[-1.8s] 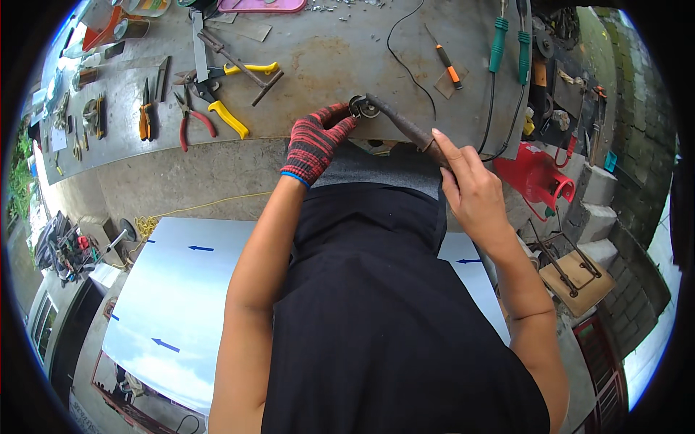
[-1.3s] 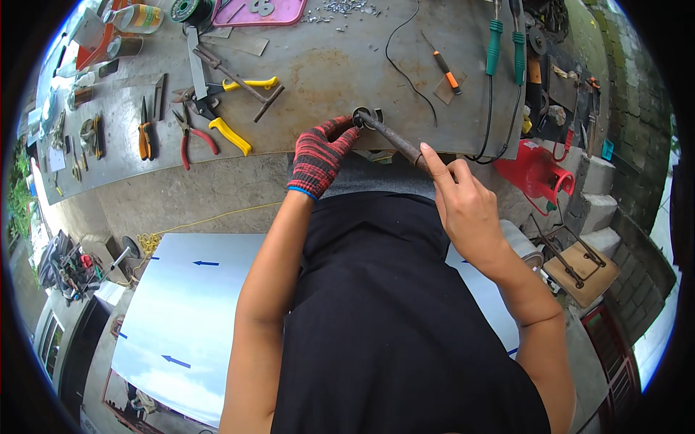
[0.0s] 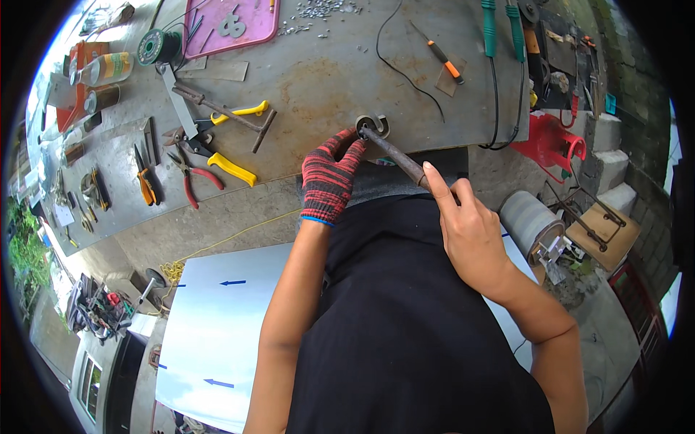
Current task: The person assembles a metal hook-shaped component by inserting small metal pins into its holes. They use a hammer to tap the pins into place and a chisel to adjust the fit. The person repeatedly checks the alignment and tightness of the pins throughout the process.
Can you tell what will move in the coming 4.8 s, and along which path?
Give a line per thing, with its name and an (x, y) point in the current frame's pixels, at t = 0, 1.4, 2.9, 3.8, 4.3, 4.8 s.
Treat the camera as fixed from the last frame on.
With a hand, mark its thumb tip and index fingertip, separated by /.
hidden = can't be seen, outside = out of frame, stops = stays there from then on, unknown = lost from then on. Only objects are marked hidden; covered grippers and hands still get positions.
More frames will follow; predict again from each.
rusty hammer-like tool with bent tip: (410, 168) (416, 167) (408, 165) (410, 164) (440, 158) (423, 164)
right hand: (452, 212)/(431, 166) (448, 206)/(435, 165) (445, 207)/(430, 168) (446, 204)/(432, 163) (471, 206)/(465, 159) (462, 213)/(452, 167)

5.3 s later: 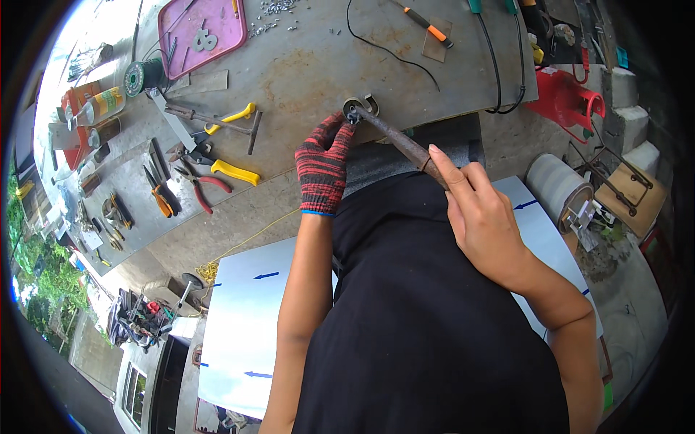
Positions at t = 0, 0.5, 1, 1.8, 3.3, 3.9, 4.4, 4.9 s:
rusty hammer-like tool with bent tip: (408, 148) (439, 127) (468, 98) (593, 18) (569, 1) hidden hidden hidden
left hand: (351, 127)/(340, 116) (349, 133)/(335, 112) (344, 139)/(320, 109) (298, 143)/(284, 126) (274, 151)/(271, 146) (330, 141)/(301, 116) (360, 118)/(342, 79) (360, 118)/(349, 89)
right hand: (455, 199)/(436, 148) (476, 188)/(472, 134) (497, 159)/(500, 110) (590, 34)/(599, 30) (570, 15)/(582, 15) (534, 25)/(531, 20) (371, 113)/(370, 99) (361, 126)/(362, 120)

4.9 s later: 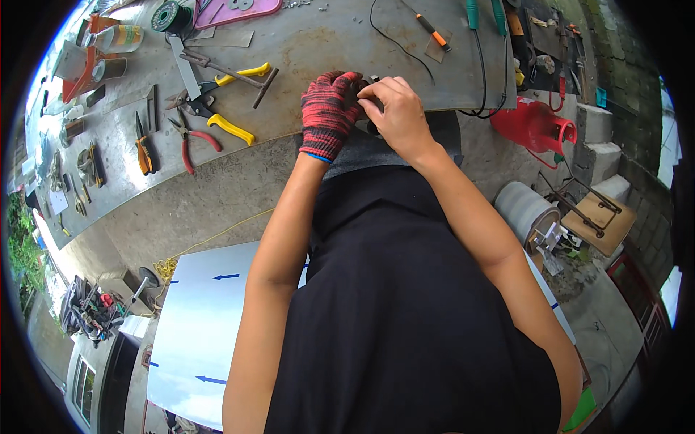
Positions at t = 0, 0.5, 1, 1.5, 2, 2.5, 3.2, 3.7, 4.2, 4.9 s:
S-shaped metal hook piece: (364, 87) (366, 80) (366, 97) (369, 108) (351, 98) (345, 94) (353, 103) (359, 103) (355, 102) (345, 106)
left hand: (358, 104)/(355, 75) (356, 99)/(349, 78) (360, 112)/(341, 82) (364, 122)/(346, 92) (344, 112)/(341, 86) (340, 106)/(334, 86) (347, 106)/(341, 90) (358, 89)/(347, 84) (348, 89)/(339, 86) (334, 97)/(327, 94)
right hand: (364, 103)/(366, 97) (374, 121)/(373, 111) (377, 135)/(375, 129) (375, 139)/(371, 136) (356, 115)/(353, 112) (346, 105)/(345, 101) (356, 90)/(359, 85) (366, 86)/(359, 81) (401, 79)/(397, 68) (388, 101)/(388, 97)

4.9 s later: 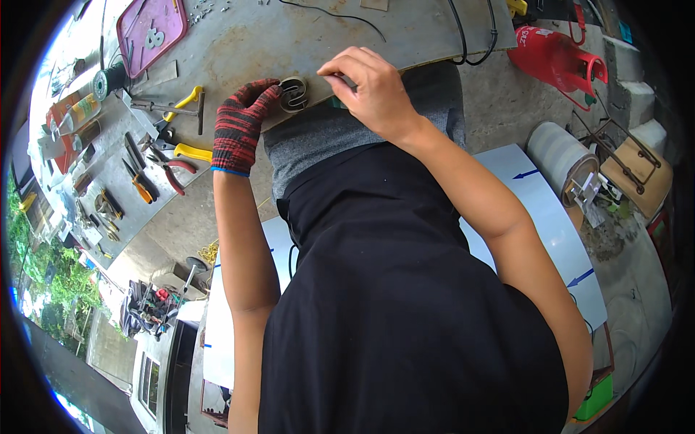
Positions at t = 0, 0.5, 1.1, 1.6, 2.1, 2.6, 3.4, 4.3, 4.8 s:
S-shaped metal hook piece: (292, 94) (294, 93) (306, 90) (306, 91) (304, 91) (302, 87) stops
left hand: (276, 90)/(275, 84) (282, 80)/(279, 76) (301, 96)/(294, 82) (289, 83)/(289, 76) (291, 76)/(290, 75) (281, 80)/(281, 78) (277, 81)/(275, 80) stops
right hand: (330, 79)/(328, 74) (289, 81)/(282, 75) (300, 76)/(294, 74) (300, 76)/(293, 74) (302, 75)/(294, 73) (335, 48)/(327, 40) (360, 84)/(351, 79) stops

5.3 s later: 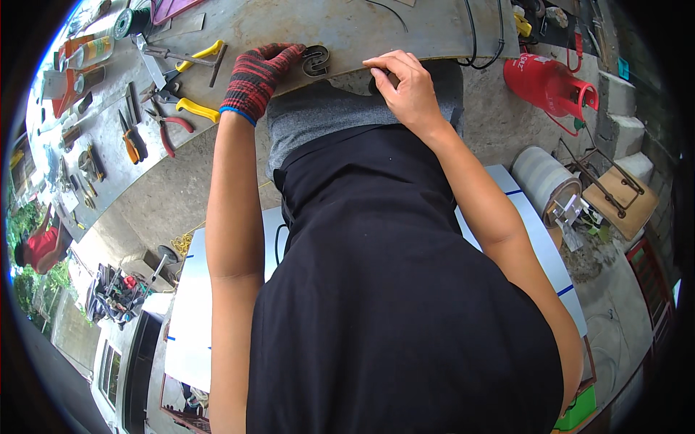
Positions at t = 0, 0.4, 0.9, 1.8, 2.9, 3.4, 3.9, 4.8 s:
S-shaped metal hook piece: (316, 61) (316, 61) (319, 60) (327, 63) (330, 62) (330, 62) (330, 62) (327, 57)
left hand: (302, 49)/(293, 52) (303, 49)/(295, 53) (305, 50)/(299, 52) (315, 54)/(311, 54) (319, 52)/(314, 53) unknown
right hand: (376, 70)/(369, 62) (381, 64)/(374, 57) (394, 20)/(391, 12) outside outside outside outside outside

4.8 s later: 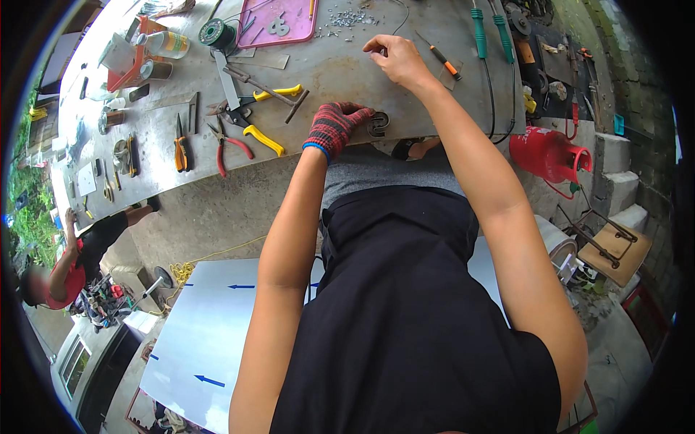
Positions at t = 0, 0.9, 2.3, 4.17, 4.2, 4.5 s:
right hand: (373, 54)/(368, 50) (381, 63)/(379, 64) (401, 93)/(402, 87) (448, 62)/(448, 58) (448, 59)/(450, 54) (443, 61)/(449, 54)

